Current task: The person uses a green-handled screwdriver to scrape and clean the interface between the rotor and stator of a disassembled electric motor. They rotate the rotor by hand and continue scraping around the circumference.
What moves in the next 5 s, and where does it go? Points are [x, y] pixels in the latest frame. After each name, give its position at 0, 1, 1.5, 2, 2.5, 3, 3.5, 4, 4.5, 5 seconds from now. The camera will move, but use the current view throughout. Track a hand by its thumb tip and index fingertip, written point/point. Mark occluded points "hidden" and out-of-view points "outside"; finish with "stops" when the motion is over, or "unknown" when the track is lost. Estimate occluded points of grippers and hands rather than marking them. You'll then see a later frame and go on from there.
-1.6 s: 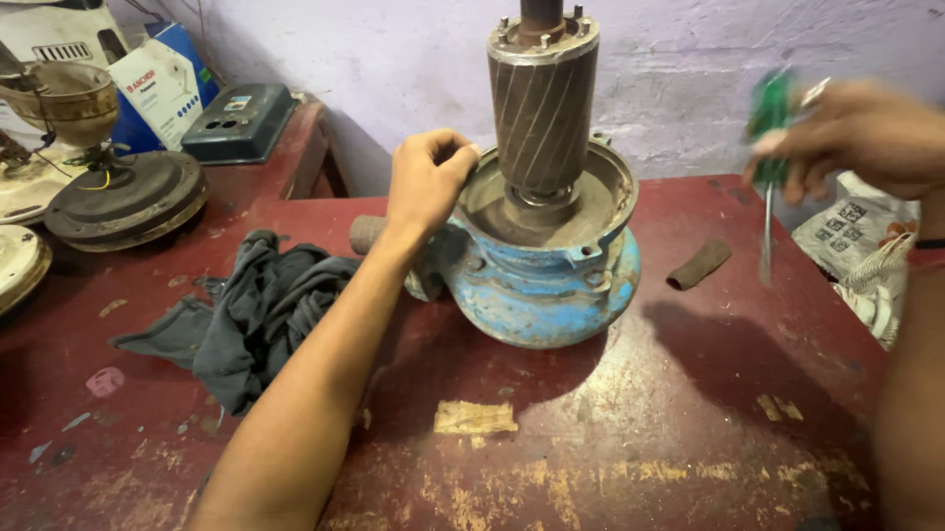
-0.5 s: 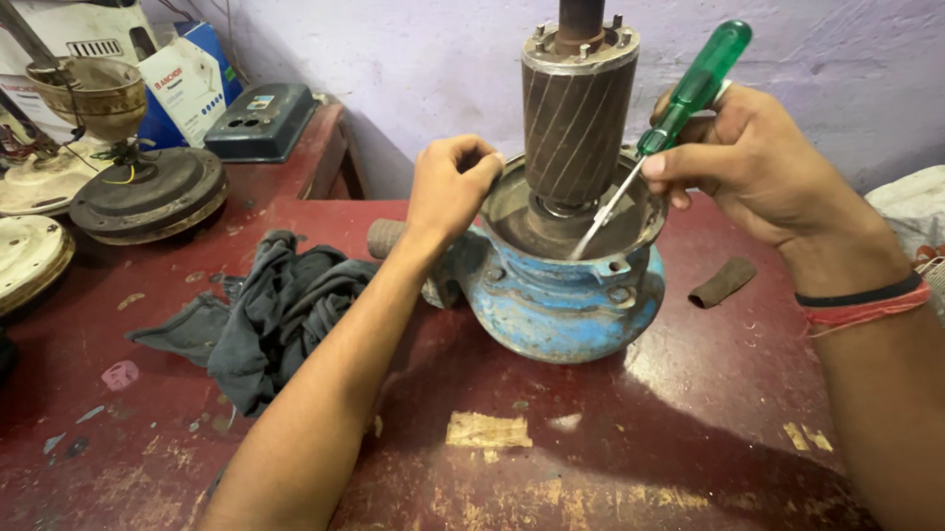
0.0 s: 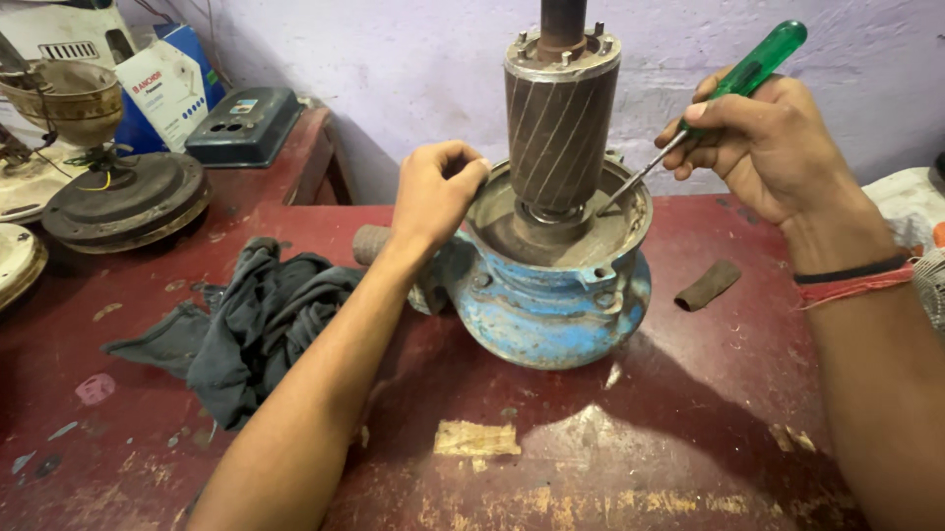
green-handled screwdriver: [694, 121] [712, 155] [729, 139] [724, 168] [709, 199] [696, 192] [719, 191] [717, 131] [719, 142] [709, 167]
right hand: [702, 107]/[699, 101] [637, 198]/[657, 197] [652, 171]/[676, 172] [638, 187]/[662, 195] [635, 198]/[644, 208] [627, 191]/[636, 200] [641, 205]/[656, 213] [654, 172]/[666, 162] [672, 174]/[680, 165] [670, 197]/[678, 186]

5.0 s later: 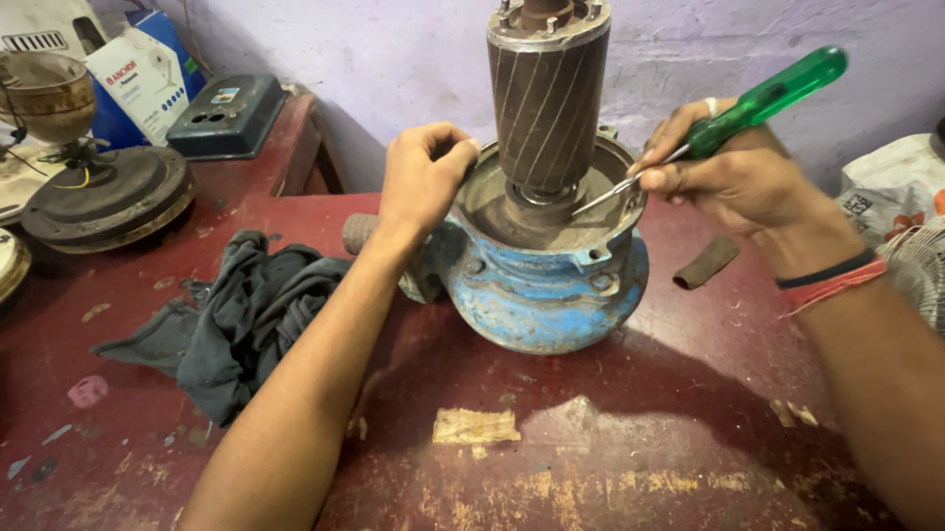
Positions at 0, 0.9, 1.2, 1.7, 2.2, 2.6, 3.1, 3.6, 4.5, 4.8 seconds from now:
green-handled screwdriver: [703, 139] [705, 156] [713, 146] [724, 150] [702, 190] [694, 169] [691, 136] [691, 120] [680, 137] [677, 141]
right hand: [664, 171]/[672, 159] [635, 200]/[641, 182] [633, 198]/[640, 183] [634, 196]/[638, 190] [618, 195]/[617, 196] [619, 215]/[618, 193] [635, 181]/[642, 166] [636, 168]/[645, 140] [628, 178]/[633, 157] [630, 178]/[631, 158]

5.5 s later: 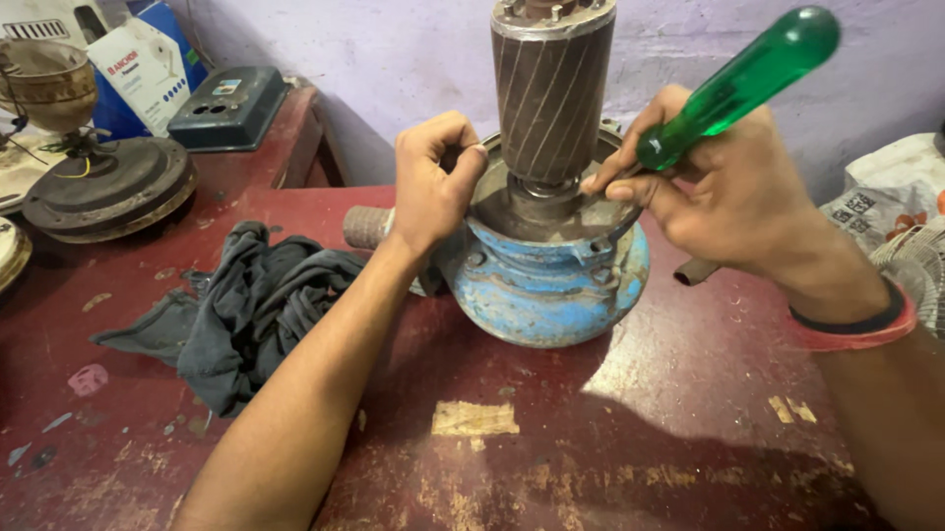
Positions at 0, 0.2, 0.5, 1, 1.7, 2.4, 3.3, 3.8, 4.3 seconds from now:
green-handled screwdriver: [672, 139] [670, 135] [682, 142] [693, 141] [693, 138] [693, 133] [695, 124] [694, 128] [690, 130]
right hand: [631, 174]/[635, 159] [626, 176]/[633, 156] [629, 171]/[635, 158] [628, 175]/[638, 157] [630, 171]/[639, 158] [641, 167]/[648, 156] [642, 163]/[656, 144] [640, 168]/[652, 151] [635, 170]/[647, 153]

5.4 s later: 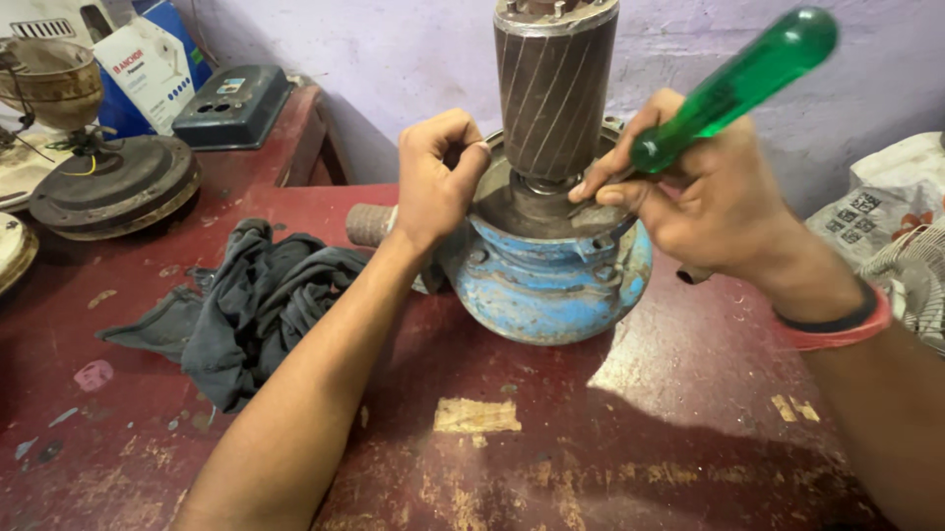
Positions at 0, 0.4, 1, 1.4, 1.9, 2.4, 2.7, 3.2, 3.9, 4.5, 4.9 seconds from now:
green-handled screwdriver: [669, 142] [674, 145] [665, 149] [646, 159] [645, 157] [661, 151] [681, 142] [709, 137] [707, 138] [694, 86] [689, 76]
left hand: [481, 145]/[467, 161] [480, 147]/[466, 162] [503, 143]/[495, 113] [535, 155]/[533, 92] [529, 150]/[536, 96] [520, 139]/[538, 93] stops
right hand: [611, 175]/[626, 160] [607, 186]/[615, 166] [603, 187]/[610, 167] [605, 191]/[608, 176] [609, 190]/[603, 174] [617, 178]/[615, 166] [619, 173]/[619, 161] [629, 165]/[643, 156] [638, 175]/[652, 167] [635, 148]/[655, 117] [635, 134]/[648, 124]

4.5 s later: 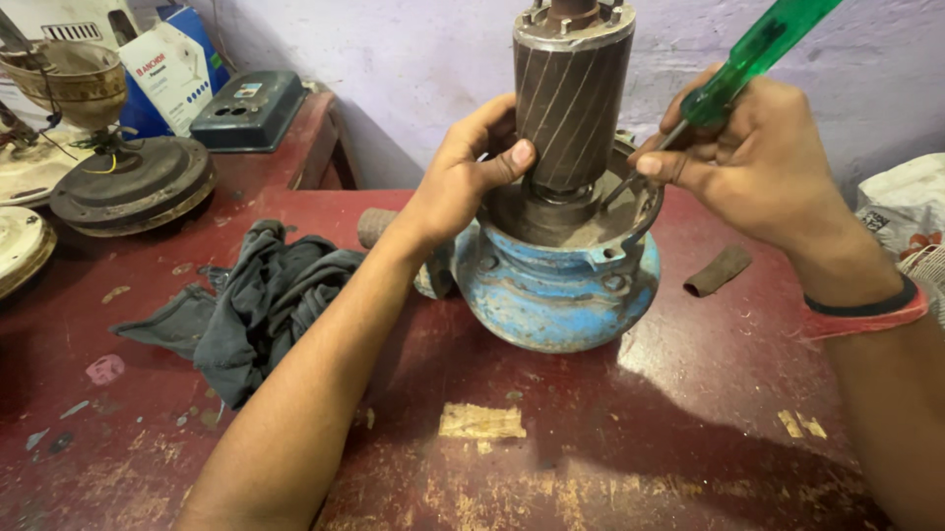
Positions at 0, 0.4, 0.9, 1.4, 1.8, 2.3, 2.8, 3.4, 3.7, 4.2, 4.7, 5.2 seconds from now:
green-handled screwdriver: [709, 100] [703, 91] [697, 100] [688, 106] [701, 106] [685, 120] [703, 119] [694, 136] [692, 142] [689, 139] [700, 131] [704, 137]
right hand: [648, 160]/[669, 130] [647, 146]/[661, 136] [642, 152]/[657, 154] [639, 160]/[661, 166] [637, 165]/[659, 156] [636, 170]/[653, 149] [659, 153]/[662, 149] [645, 164]/[662, 158] [636, 165]/[655, 163] [631, 168]/[648, 163] [643, 161]/[667, 158] [635, 164]/[659, 159]

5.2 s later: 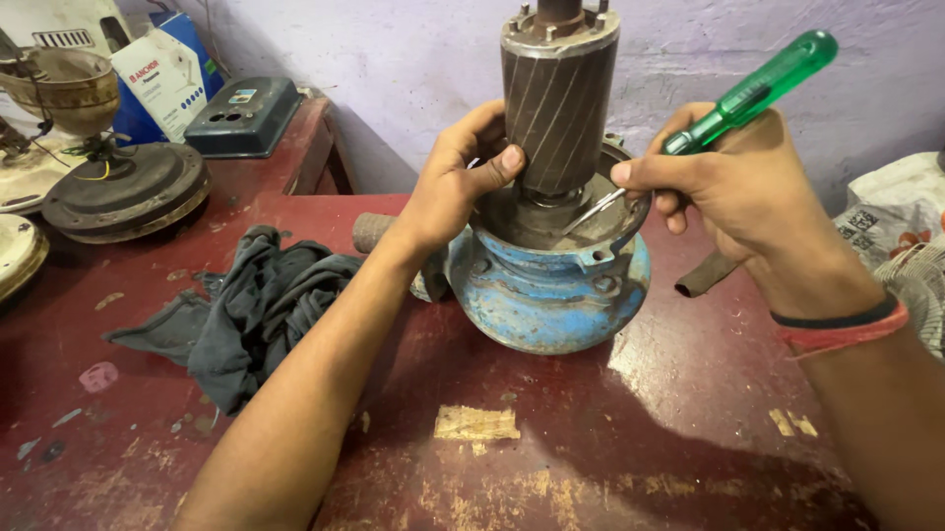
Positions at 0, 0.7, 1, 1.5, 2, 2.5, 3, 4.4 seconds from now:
green-handled screwdriver: [690, 140] [678, 144] [685, 128] [696, 105] [693, 108] [690, 110] [704, 104] [674, 133]
right hand: [623, 167]/[647, 162] [613, 168]/[635, 163] [637, 157]/[647, 153] [651, 116]/[655, 126] [643, 134]/[657, 134] [637, 136]/[654, 147] [639, 132]/[656, 143] [611, 165]/[630, 154]

